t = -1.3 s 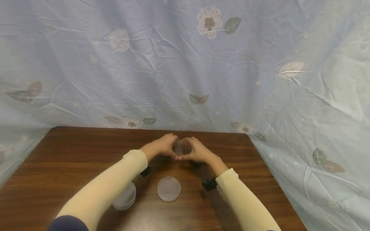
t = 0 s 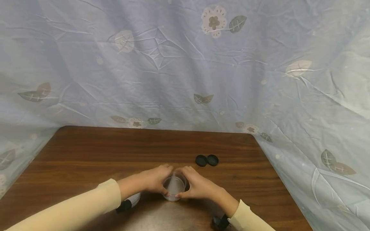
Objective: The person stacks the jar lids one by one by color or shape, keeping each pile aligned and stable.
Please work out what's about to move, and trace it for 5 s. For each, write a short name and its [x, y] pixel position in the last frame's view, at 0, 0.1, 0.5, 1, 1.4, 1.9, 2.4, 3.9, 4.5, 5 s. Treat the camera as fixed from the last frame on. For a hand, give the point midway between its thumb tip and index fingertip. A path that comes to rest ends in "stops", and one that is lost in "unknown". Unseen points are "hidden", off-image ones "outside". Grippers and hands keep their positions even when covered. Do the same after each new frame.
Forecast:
left hand: [171, 184] [170, 185] [170, 188] [171, 187] [172, 186] [174, 185] [186, 160] [198, 159] [198, 158] [198, 162]
right hand: [174, 183] [174, 184] [173, 187] [173, 187] [173, 186] [176, 184] [193, 165] [201, 160] [200, 158] [200, 163]

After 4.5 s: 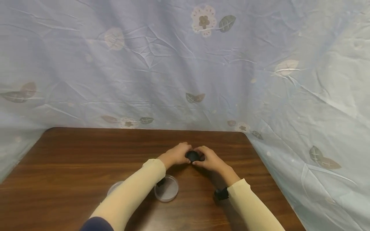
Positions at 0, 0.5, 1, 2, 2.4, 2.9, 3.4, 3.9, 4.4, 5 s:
small black jar lid: [193, 157] [193, 161] [197, 173] [202, 185] stops
left hand: [191, 158] [191, 161] [194, 173] [199, 186] [199, 187] [199, 187] [199, 188] [199, 160] [200, 156] [203, 159]
right hand: [193, 157] [193, 162] [197, 174] [202, 187] [202, 188] [201, 189] [204, 186] [212, 165] [208, 159] [206, 159]

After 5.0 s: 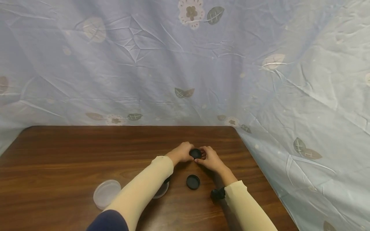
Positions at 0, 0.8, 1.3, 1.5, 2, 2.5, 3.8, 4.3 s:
small black jar lid: [195, 153] [195, 154] [197, 153] [197, 153] [197, 162] [195, 176] [194, 181] [195, 181]
left hand: [193, 154] [192, 155] [195, 154] [196, 153] [195, 163] [194, 177] [192, 181] [192, 181]
right hand: [197, 155] [195, 155] [197, 154] [197, 154] [197, 163] [195, 177] [192, 182] [192, 182]

